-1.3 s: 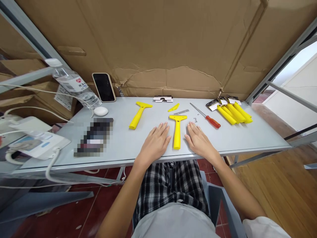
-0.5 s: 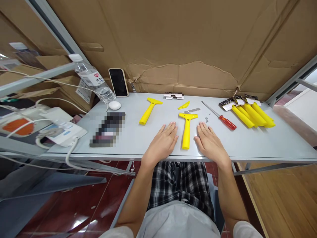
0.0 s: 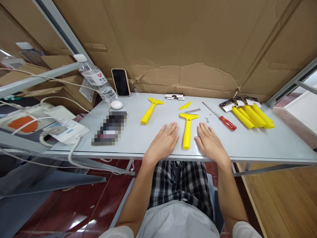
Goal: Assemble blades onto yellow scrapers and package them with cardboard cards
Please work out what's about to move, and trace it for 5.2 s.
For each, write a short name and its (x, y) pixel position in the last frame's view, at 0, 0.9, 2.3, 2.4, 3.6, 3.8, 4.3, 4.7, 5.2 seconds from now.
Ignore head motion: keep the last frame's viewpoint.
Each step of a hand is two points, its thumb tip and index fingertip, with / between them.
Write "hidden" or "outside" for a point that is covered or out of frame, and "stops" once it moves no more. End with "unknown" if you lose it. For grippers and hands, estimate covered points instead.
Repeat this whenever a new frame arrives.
left hand: (178, 136)/(179, 128) (178, 136)/(179, 128) (178, 137)/(179, 128) (178, 137)/(178, 128) (178, 137)/(179, 128) (178, 136)/(179, 128) (179, 126)/(178, 127) (180, 113)/(183, 110) (181, 117)/(183, 113)
right hand: (195, 137)/(197, 127) (195, 137)/(197, 127) (195, 137)/(197, 127) (195, 137)/(197, 127) (195, 137)/(197, 127) (195, 137)/(197, 127) (200, 131)/(197, 127) (208, 115)/(203, 114) (207, 118)/(202, 117)

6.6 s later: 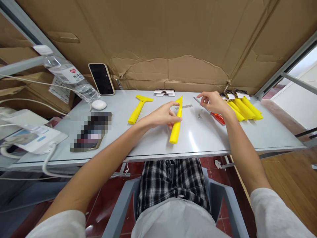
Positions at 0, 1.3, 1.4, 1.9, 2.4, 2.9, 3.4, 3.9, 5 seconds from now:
left hand: (181, 120)/(180, 107) (181, 126)/(184, 116) (181, 126)/(184, 116) (182, 125)/(184, 115) (182, 118)/(181, 112) (169, 110)/(169, 104) (168, 112)/(170, 111) (167, 115)/(166, 109) (169, 123)/(168, 119)
right hand: (203, 104)/(197, 99) (188, 111)/(184, 106) (188, 111)/(184, 106) (188, 110)/(184, 106) (187, 111)/(184, 106) (186, 113)/(182, 108) (191, 112)/(187, 107) (198, 128)/(200, 117) (202, 117)/(200, 118)

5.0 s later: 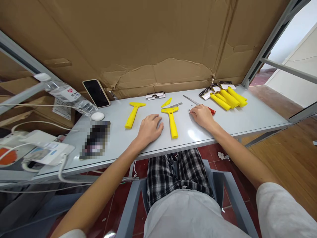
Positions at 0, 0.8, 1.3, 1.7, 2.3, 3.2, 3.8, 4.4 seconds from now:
yellow scraper: (172, 122) (169, 125) (162, 118) (164, 120) (163, 120) (154, 112) (154, 111) (158, 116)
left hand: (162, 123)/(161, 119) (172, 117)/(176, 112) (169, 110)/(168, 103) (168, 110)/(167, 104) (167, 109)/(165, 105) (154, 103)/(151, 98) (154, 104)/(151, 98) (161, 107)/(158, 101)
right hand: (192, 112)/(191, 114) (193, 112)/(190, 113) (169, 90)/(171, 92) (166, 101)/(169, 101) (166, 104)/(167, 104) unknown

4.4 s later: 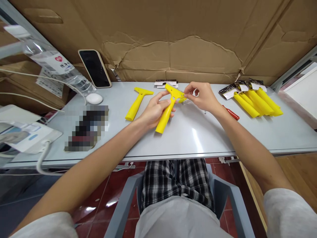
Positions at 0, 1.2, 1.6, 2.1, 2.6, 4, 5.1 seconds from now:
yellow scraper: (168, 110) (173, 118) (174, 118) (174, 117) (174, 115) (172, 115) (171, 116)
red-handled screwdriver: (221, 106) (221, 106) (221, 106) (219, 106) (228, 109) (217, 82) (195, 60)
left hand: (174, 101)/(171, 92) (183, 108)/(181, 99) (183, 108)/(181, 99) (178, 107)/(177, 99) (177, 105)/(175, 97) stops
right hand: (185, 96)/(184, 96) (180, 97)/(180, 93) (178, 95)/(181, 93) (215, 103)/(218, 104) (231, 110)/(230, 102) (216, 79)/(234, 77) (204, 49)/(196, 16)

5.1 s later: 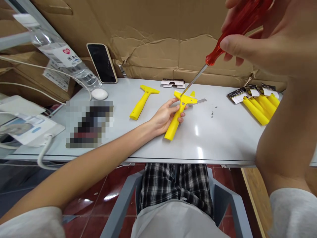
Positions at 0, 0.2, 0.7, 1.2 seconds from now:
right hand: (223, 48)/(219, 11) (215, 47)/(215, 26) (228, 50)/(214, 17) (219, 44)/(212, 15)

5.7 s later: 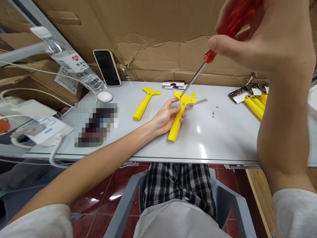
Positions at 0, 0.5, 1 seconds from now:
right hand: (214, 44)/(219, 30) (213, 44)/(214, 10) unknown

